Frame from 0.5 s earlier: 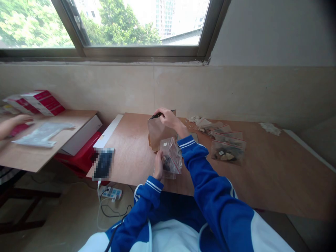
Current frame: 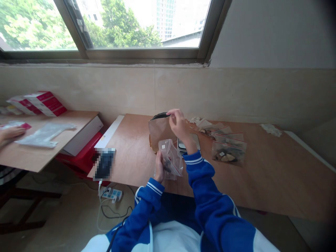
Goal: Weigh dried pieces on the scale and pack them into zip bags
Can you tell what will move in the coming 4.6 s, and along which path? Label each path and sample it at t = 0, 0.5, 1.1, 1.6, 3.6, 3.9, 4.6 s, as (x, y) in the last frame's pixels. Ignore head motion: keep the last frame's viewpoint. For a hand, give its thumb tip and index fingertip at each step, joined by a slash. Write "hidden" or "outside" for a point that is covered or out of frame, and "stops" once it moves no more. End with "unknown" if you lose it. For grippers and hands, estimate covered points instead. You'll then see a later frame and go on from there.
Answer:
clear zip bag: (169, 158) (167, 159) (167, 163) (167, 164) (167, 164) (166, 162) (167, 160)
right hand: (171, 118)/(166, 117) (169, 160)/(165, 158) (167, 165)/(164, 159) (167, 164)/(165, 159) (168, 163)/(166, 158) (173, 153)/(169, 150) (110, 175)/(115, 163)

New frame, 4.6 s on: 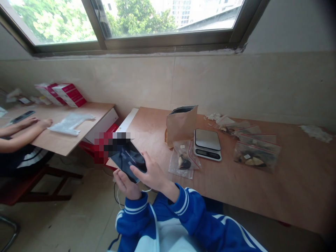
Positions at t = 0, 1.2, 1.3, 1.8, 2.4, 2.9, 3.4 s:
black smartphone: (128, 160) (139, 165) (140, 164) (128, 152) (129, 155) stops
clear zip bag: (184, 157) (184, 157) (184, 157) (184, 157) (184, 158) (187, 151) (187, 151)
left hand: (124, 174)/(118, 165) (147, 160)/(142, 159) (148, 159)/(144, 160) (135, 154)/(124, 150) (170, 160)/(168, 156) (179, 151)/(181, 147) (177, 146)/(182, 146)

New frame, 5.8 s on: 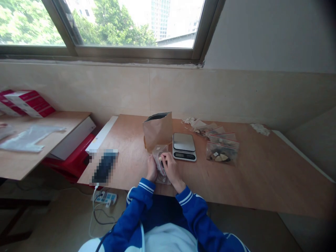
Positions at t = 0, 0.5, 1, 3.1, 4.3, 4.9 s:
clear zip bag: (161, 161) (163, 161) (166, 162) hidden (172, 158) (164, 164)
bunch of pale and dark dried pieces: hidden (174, 133) (154, 117) hidden hidden hidden
right hand: (163, 157)/(160, 158) (179, 126)/(176, 128) (152, 112)/(152, 114) (173, 141)/(168, 143) (163, 169)/(159, 163) (175, 152)/(175, 147)

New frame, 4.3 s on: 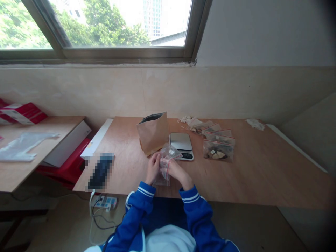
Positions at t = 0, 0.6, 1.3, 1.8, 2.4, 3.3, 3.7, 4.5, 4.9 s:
clear zip bag: (168, 160) (159, 166) (160, 170) (158, 166) (163, 169) (162, 175) stops
clear zip bag: (218, 150) (218, 150) (218, 150) (218, 150) (218, 150) (219, 151) (219, 152) (170, 151) (166, 160)
left hand: (161, 155)/(163, 154) (152, 159)/(154, 159) (154, 163)/(155, 164) (149, 162)/(152, 162) (158, 162)/(153, 155) (162, 169)/(161, 158) (162, 166)/(158, 155) (172, 153)/(174, 156) (174, 160)/(174, 168)
right hand: (161, 170)/(156, 165) (170, 152)/(171, 148) (150, 121)/(150, 119) (165, 150)/(166, 153) (161, 170)/(164, 160) unknown

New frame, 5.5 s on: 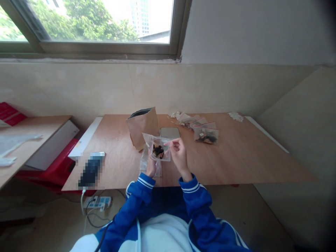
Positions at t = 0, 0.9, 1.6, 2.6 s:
bunch of dark and tan dried pieces: (158, 150) (156, 153) (155, 153) (154, 113)
right hand: (170, 142)/(173, 145) (154, 157)/(152, 145) (153, 152)/(152, 146) (150, 113)/(151, 111)

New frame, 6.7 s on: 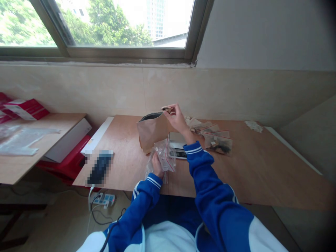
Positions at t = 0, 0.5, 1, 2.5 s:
clear zip bag: hidden hidden (168, 155) (158, 163)
right hand: (163, 112)/(168, 109) (154, 117)/(156, 117) (173, 138)/(174, 136) (180, 150)/(181, 148)

